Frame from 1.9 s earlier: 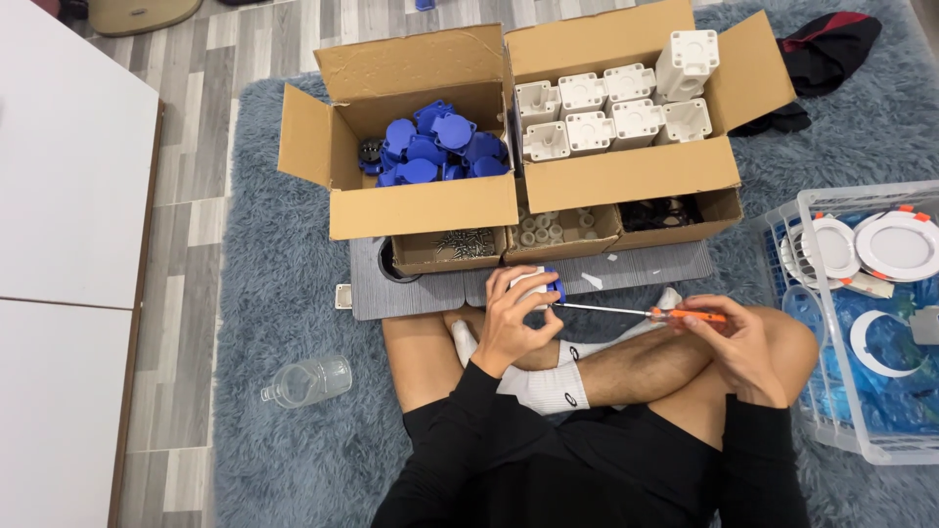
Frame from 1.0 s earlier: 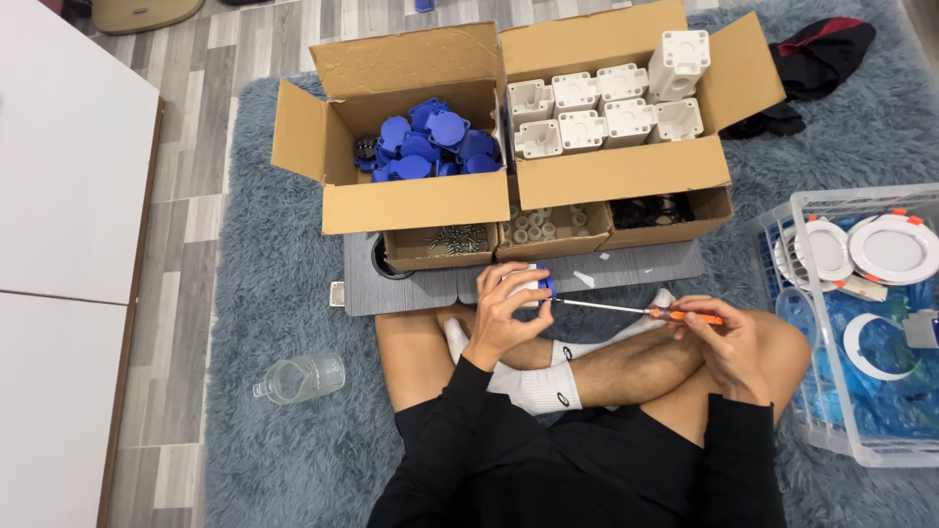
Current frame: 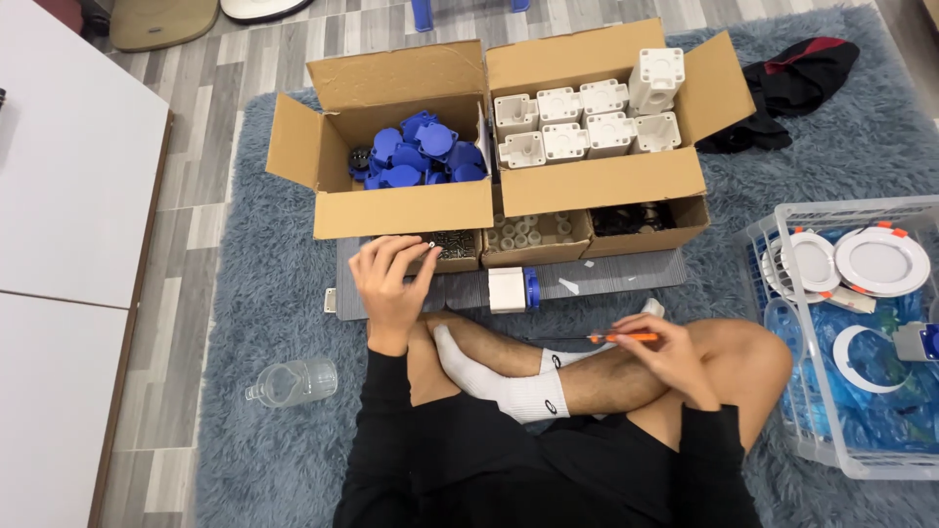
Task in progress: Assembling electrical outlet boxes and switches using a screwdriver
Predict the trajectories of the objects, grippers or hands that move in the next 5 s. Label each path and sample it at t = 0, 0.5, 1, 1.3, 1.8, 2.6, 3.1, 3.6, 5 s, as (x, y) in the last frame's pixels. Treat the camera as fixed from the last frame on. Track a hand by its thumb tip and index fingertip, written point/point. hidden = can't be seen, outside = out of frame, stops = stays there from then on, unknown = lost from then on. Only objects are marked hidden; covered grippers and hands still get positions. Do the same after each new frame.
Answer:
orange-handled screwdriver: (605, 337) (573, 375) (554, 388) (554, 386) (550, 387) (514, 363) (514, 363) (514, 363) (534, 379)
blue flip-lid socket cover: (531, 287) (528, 291) (527, 294) (516, 293) (499, 316) (518, 369) (468, 347) (490, 364) (440, 347)
left hand: (437, 245)/(427, 247) (527, 313)/(535, 279) (526, 316)/(539, 283) (528, 316)/(534, 276) (523, 333)/(510, 307) (537, 393)/(524, 362) (492, 363)/(465, 339) (507, 381)/(486, 352) (422, 337)/(445, 326)
right hand: (618, 341)/(619, 335) (574, 404)/(561, 383) (550, 415)/(540, 396) (552, 410)/(542, 392) (552, 384)/(542, 372) (537, 358)/(528, 345) (606, 311)/(602, 298) (651, 222)/(651, 202) (588, 405)/(590, 380)

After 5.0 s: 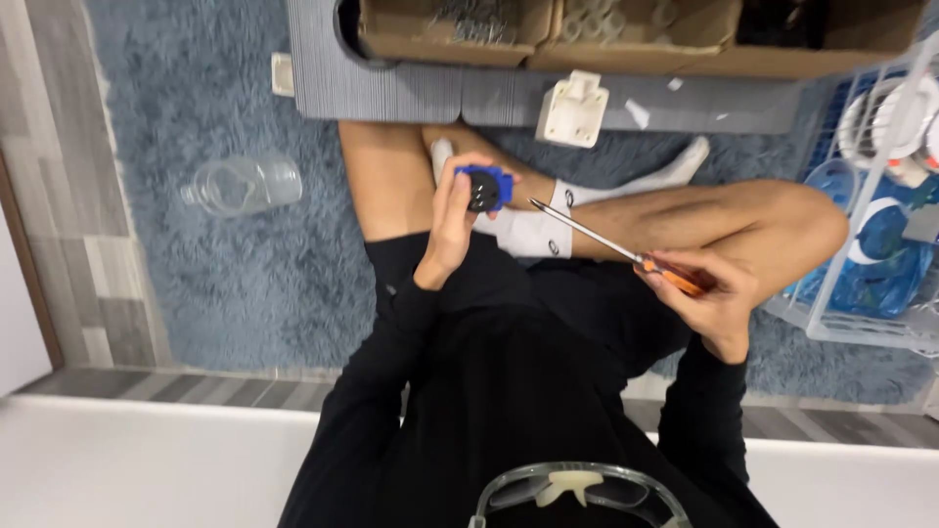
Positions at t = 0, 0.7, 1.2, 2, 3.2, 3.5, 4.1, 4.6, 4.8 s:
orange-handled screwdriver: (628, 254) (591, 242) (605, 198) (577, 203) (751, 256) (862, 263) (843, 252) (723, 232) (661, 245)
blue flip-lid socket cover: (484, 188) (485, 196) (485, 186) (485, 175) (593, 191) (611, 184) (595, 176) (544, 171) (533, 176)
left hand: (460, 170)/(489, 159) (470, 182)/(496, 169) (477, 165)/(500, 166) (481, 161)/(494, 158) (596, 180)/(604, 172) (621, 172)/(622, 164) (603, 159)/(604, 161) (550, 155)/(552, 153) (539, 165)/(547, 154)
right hand: (644, 279)/(655, 252) (616, 260)/(623, 245) (619, 242)/(622, 238) (609, 254)/(617, 230) (664, 275)/(655, 257) (687, 277)/(692, 252) (675, 272)/(692, 250) (627, 268)/(636, 248) (620, 266)/(607, 264)

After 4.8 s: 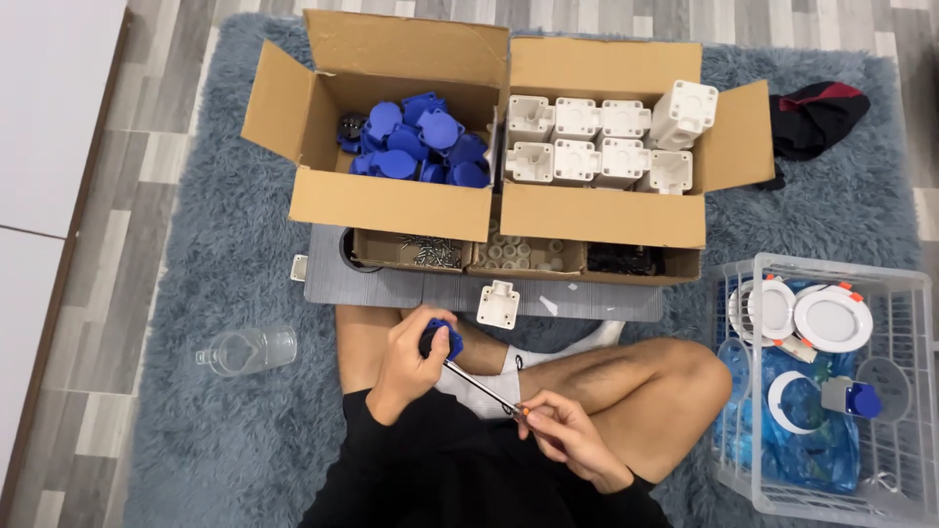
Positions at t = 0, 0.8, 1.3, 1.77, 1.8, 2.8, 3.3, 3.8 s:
orange-handled screwdriver: (508, 406) (515, 357) (432, 386) stops
blue flip-lid socket cover: (442, 340) (452, 341) (493, 377) (495, 386) (495, 387) (499, 379) (496, 378) (466, 380)
left hand: (446, 331)/(453, 323) (444, 331)/(465, 321) (485, 366)/(505, 359) (483, 364)/(504, 377) (482, 363)/(506, 375) (504, 405)/(504, 366) (504, 401)/(507, 354) (476, 378)/(488, 370)
right hand: (533, 415)/(522, 413) (525, 375)/(517, 352) (483, 421)/(506, 363) (510, 406)/(503, 367) (514, 401)/(505, 367) (508, 389)/(512, 356) (508, 407)/(505, 393) (527, 398)/(538, 367)

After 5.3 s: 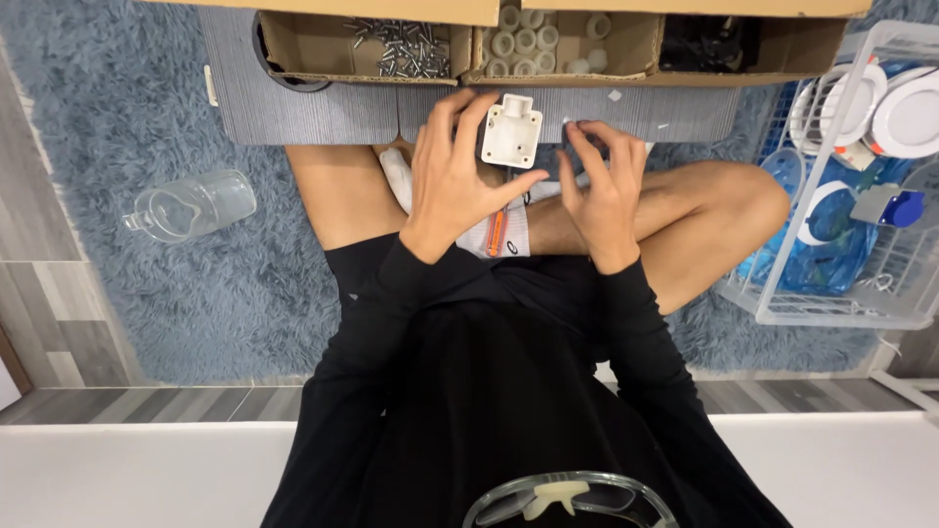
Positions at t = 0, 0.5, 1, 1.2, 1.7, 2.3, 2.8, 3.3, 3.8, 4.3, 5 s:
white outlet housing: (511, 135) (509, 142) (510, 181) (508, 180) (512, 154) (519, 151) (501, 192) (547, 154) outside outside outside
small white scrap: (568, 125) (570, 130) (564, 152) (552, 165) hidden hidden (571, 112) (590, 107) (617, 100) stops
left hand: (545, 175)/(492, 95) (537, 172)/(493, 105) (530, 219)/(514, 146) (528, 210)/(501, 152) (523, 177)/(501, 129) (529, 184)/(508, 129) (514, 200)/(512, 151) (520, 216)/(492, 150) (505, 217)/(505, 192) (507, 221)/(506, 203) (519, 217)/(520, 207)
right hand: (563, 155)/(567, 125) (578, 145)/(577, 125) (568, 154)/(567, 139) (559, 168)/(555, 154) (523, 144)/(515, 126) (545, 143)/(533, 132) (565, 133)/(556, 120) (559, 190)/(554, 134) outside outside (911, 113)/outside

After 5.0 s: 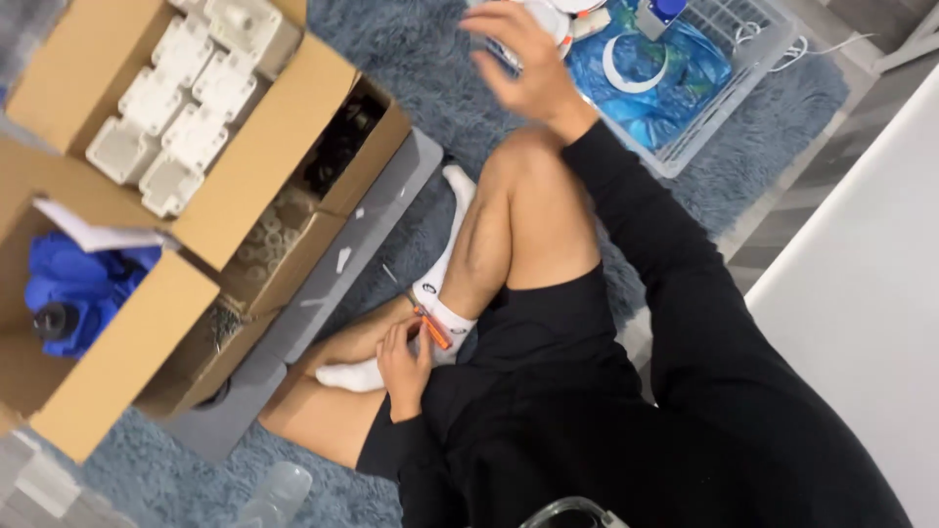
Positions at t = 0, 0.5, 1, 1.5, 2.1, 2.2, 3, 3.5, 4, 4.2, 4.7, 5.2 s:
assembled white outlet with blue lid: (659, 12) (656, 16) (639, 22) (448, 180) (334, 322) (332, 322) (345, 297) (338, 297) (342, 299) (337, 297) (344, 298) (350, 293)
left hand: (427, 329)/(421, 323) (423, 337)/(413, 330) (426, 338)/(418, 332) (393, 338)/(362, 318) (348, 334)/(308, 326) (345, 332)/(306, 323) (341, 297)/(330, 316) (325, 314)/(313, 314) (321, 320)/(321, 298) (315, 315)/(320, 301) (321, 294)/(308, 295) (281, 270)/(274, 266)
right hand: (478, 57)/(463, 28) (632, 43)/(651, 1) (627, 37)/outside (460, 215)/(437, 157) (392, 283)/(364, 264) (392, 272)/(370, 254) (363, 305)/(330, 284) stops

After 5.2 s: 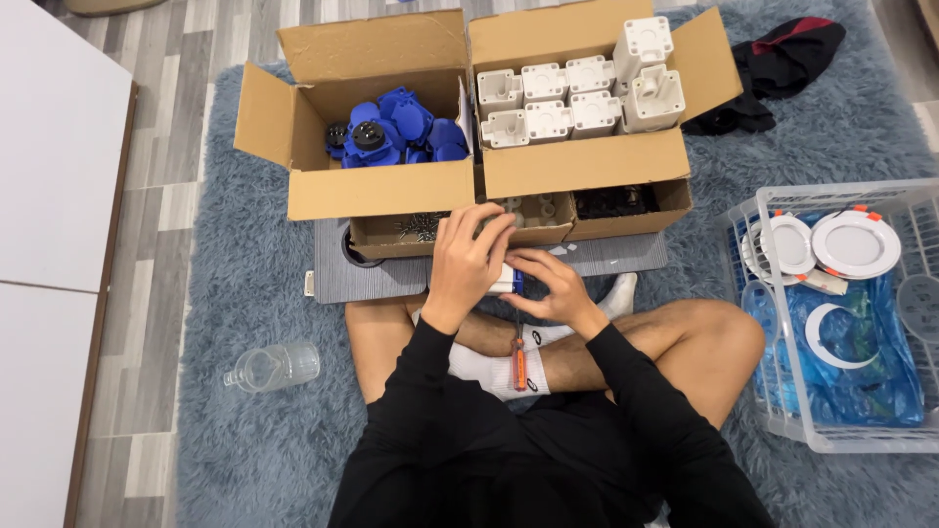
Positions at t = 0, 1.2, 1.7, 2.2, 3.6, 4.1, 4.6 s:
orange-handled screwdriver: (519, 348) (532, 343) (679, 359) (714, 403) (715, 342) (824, 320) (672, 148)
assembled white outlet with blue lid: (505, 279) (496, 278) (502, 274) (509, 277) (554, 319) (572, 304) (466, 193)
left hand: (512, 225)/(513, 219) (514, 291)/(501, 273) (519, 287)/(504, 266) (529, 285)/(511, 266) (564, 342)/(567, 302) (584, 323)/(592, 278) (473, 192)/(451, 147)
right hand: (506, 292)/(509, 261) (528, 373)/(516, 352) (713, 391)/(719, 364) (653, 473)/(627, 433) (747, 356)/(737, 342) (899, 373)/(906, 353) (856, 142)/(859, 87)

